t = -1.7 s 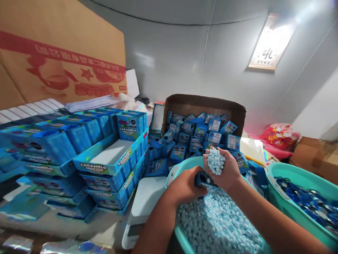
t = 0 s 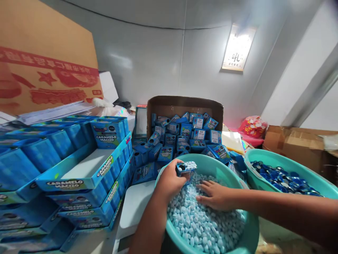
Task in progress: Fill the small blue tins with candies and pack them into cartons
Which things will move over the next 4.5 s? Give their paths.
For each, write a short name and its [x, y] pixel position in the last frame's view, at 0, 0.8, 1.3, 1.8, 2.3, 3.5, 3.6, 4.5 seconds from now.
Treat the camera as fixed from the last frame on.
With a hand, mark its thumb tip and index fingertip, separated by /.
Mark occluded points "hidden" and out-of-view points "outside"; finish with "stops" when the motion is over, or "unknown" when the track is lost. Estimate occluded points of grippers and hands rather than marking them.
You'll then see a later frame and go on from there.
handful of pale blue candies: hidden [194, 180] [194, 150] [190, 156] [190, 162] hidden hidden hidden
right hand: [197, 199]/[196, 189] [192, 186]/[187, 181] [186, 146]/[188, 148] [183, 149]/[186, 151] [181, 154]/[184, 156] [190, 168]/[188, 171] [188, 167]/[188, 170] [190, 165]/[188, 166]

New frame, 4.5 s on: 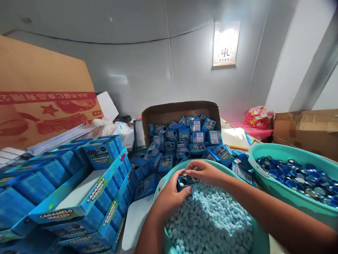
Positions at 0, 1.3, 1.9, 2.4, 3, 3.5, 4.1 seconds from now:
small blue candy tin: [185, 183] [186, 188] [141, 206] [143, 211] stops
left hand: [189, 185]/[186, 170] [190, 191]/[191, 172] [145, 206]/[139, 196] outside [96, 245]/[89, 252] [95, 246]/[90, 252] [104, 242]/[100, 244]
right hand: [186, 174]/[186, 175] [180, 178]/[184, 178] [194, 231]/[180, 200] [195, 208]/[191, 204] [189, 197]/[188, 197] [188, 198]/[189, 197] [186, 196]/[189, 194]

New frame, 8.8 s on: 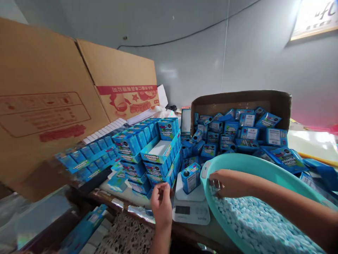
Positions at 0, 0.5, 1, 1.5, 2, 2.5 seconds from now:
left hand: [168, 184]/[166, 185] [229, 216]/[233, 203] [257, 229]/[254, 230] [213, 180]/[219, 174] [190, 170]/[190, 166] [201, 170]/[201, 166]
right hand: [220, 198]/[213, 189] [234, 189]/[229, 188] [235, 189]/[230, 183] [234, 191]/[229, 186] [231, 192]/[226, 185] [226, 185]/[226, 182]

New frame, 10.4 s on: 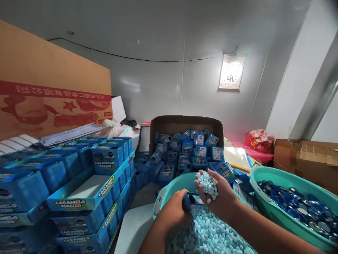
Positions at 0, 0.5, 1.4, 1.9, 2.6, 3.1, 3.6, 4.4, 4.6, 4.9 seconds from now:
small blue candy tin: [186, 190] [193, 202] [193, 203] [195, 204] [192, 203] stops
handful of pale blue candies: [208, 185] [201, 177] [204, 179] [201, 179] stops
right hand: [205, 172]/[201, 172] [201, 166]/[198, 166] [204, 165]/[202, 167] [203, 166]/[201, 170] [201, 166]/[199, 170] [202, 166]/[201, 171] [201, 167]/[200, 171] [200, 167]/[199, 172] [200, 167]/[200, 173] [199, 170]/[199, 173]

